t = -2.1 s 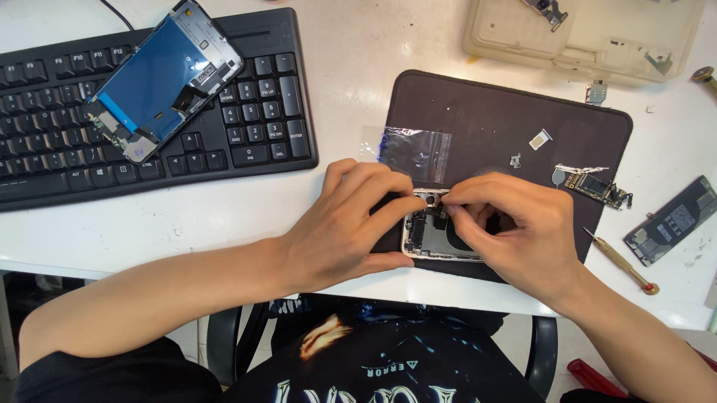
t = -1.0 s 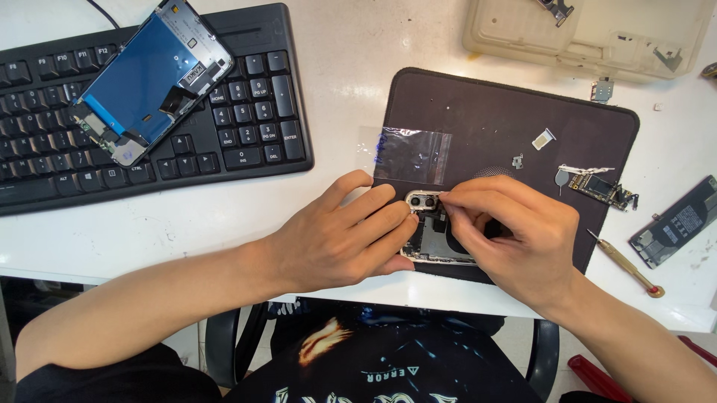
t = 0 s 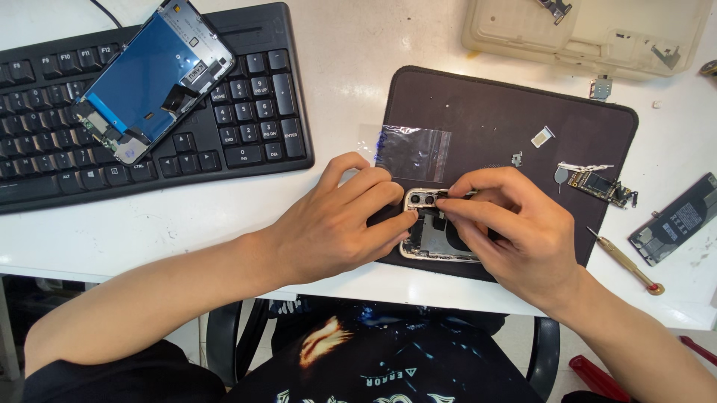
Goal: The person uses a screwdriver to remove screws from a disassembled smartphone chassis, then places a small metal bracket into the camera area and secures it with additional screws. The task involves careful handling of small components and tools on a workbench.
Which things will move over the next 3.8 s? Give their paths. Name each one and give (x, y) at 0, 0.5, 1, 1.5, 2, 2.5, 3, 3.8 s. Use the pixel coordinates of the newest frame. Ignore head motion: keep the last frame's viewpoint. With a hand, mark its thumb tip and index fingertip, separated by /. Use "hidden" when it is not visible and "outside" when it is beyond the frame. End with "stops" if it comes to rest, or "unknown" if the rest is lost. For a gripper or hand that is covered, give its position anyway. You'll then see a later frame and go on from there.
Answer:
left hand: (401, 242)/(410, 221) (400, 242)/(410, 226) (397, 233)/(407, 207) (401, 271)/(417, 188) (402, 269)/(421, 189) (405, 267)/(435, 195) (407, 267)/(441, 188) (407, 271)/(439, 189)
right hand: (447, 217)/(442, 204) (443, 228)/(433, 217) (438, 233)/(432, 217) (443, 230)/(433, 215) (467, 200)/(463, 186) (451, 199)/(458, 187) (457, 211)/(459, 197) (452, 201)/(455, 188)

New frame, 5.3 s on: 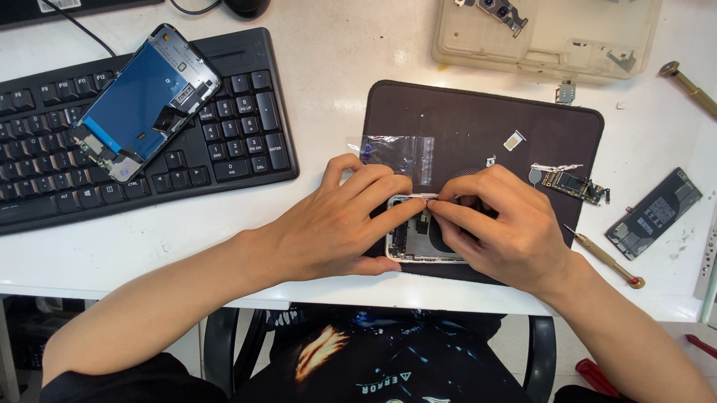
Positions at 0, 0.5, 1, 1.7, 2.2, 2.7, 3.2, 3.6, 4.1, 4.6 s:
right hand: (441, 218)/(436, 204) (442, 216)/(435, 200) (438, 213)/(435, 198) (433, 206)/(435, 193) (427, 204)/(430, 193) (436, 209)/(436, 195) (439, 209)/(433, 199) (442, 208)/(436, 191) (450, 211)/(441, 192) (451, 211)/(445, 193)

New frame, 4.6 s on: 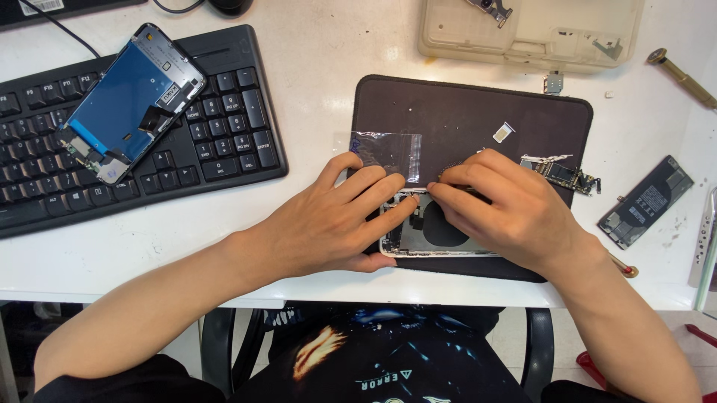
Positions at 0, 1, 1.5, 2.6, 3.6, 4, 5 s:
right hand: (443, 205)/(435, 186) (435, 201)/(421, 192) (433, 200)/(421, 186) (430, 197)/(426, 177) (450, 203)/(437, 183) (448, 201)/(438, 185) (426, 195)/(427, 186)

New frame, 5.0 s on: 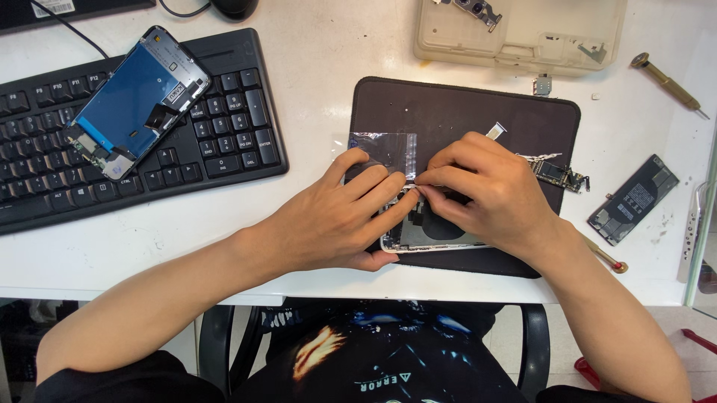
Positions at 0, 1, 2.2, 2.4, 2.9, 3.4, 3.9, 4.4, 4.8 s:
brass screwdriver with bronze cap: (670, 86) (670, 86) (670, 86) (670, 86) (677, 78) (581, 104) (542, 109) (531, 106) (550, 175)
right hand: (423, 192)/(424, 182) (638, 198)/(631, 197) (578, 243)/(598, 239) (653, 240)/(674, 229) (677, 93)/(682, 83) (555, 109)/(573, 92) (511, 112)/(598, 59) (503, 111)/(577, 60) (517, 179)/(602, 129)

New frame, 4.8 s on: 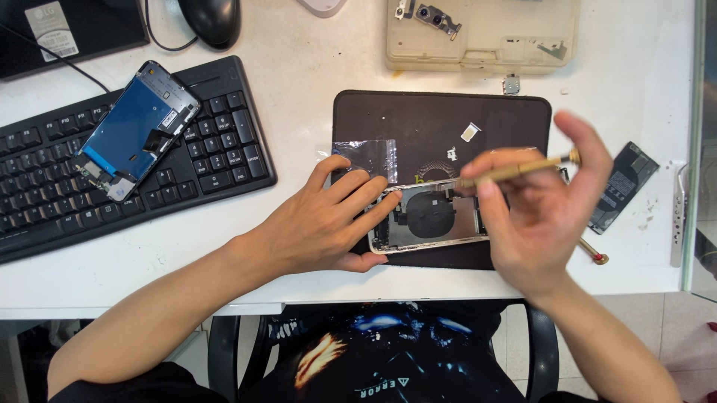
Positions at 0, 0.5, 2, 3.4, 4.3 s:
brass screwdriver with bronze cap: (511, 171) (435, 230) (429, 224) (464, 272) (425, 236)
left hand: (384, 262)/(393, 196) (385, 266)/(389, 195) (381, 232)/(389, 197) (379, 270)/(389, 199) (381, 265)/(385, 194)
right hand: (484, 177)/(553, 123) (418, 235)/(475, 184) (411, 229)/(464, 181) (450, 267)/(491, 268) (427, 249)/(428, 245)

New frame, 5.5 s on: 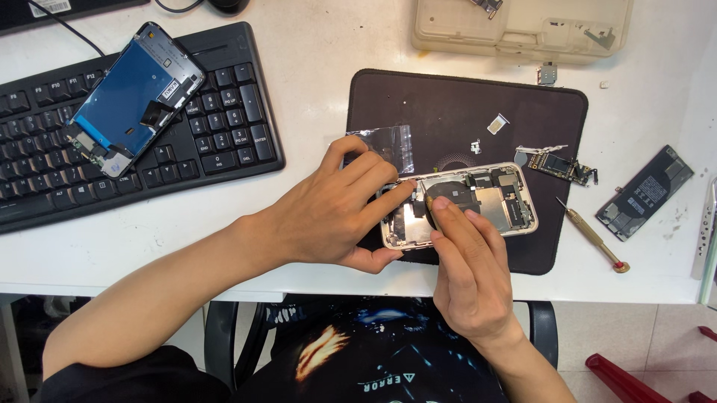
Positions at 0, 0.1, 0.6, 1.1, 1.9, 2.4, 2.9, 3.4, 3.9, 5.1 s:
brass screwdriver with bronze cap: (437, 224) (437, 224) (437, 223) (436, 223) (434, 224) (436, 222) (435, 221) (436, 222) (435, 222) (486, 242)
right hand: (439, 240)/(435, 231) (439, 239)/(436, 230) (438, 237)/(434, 230) (438, 236)/(434, 228) (432, 238)/(440, 212) (432, 243)/(437, 215) (434, 247)/(431, 216) (435, 243)/(432, 217) (431, 241)/(433, 214) (495, 258)/(512, 240)

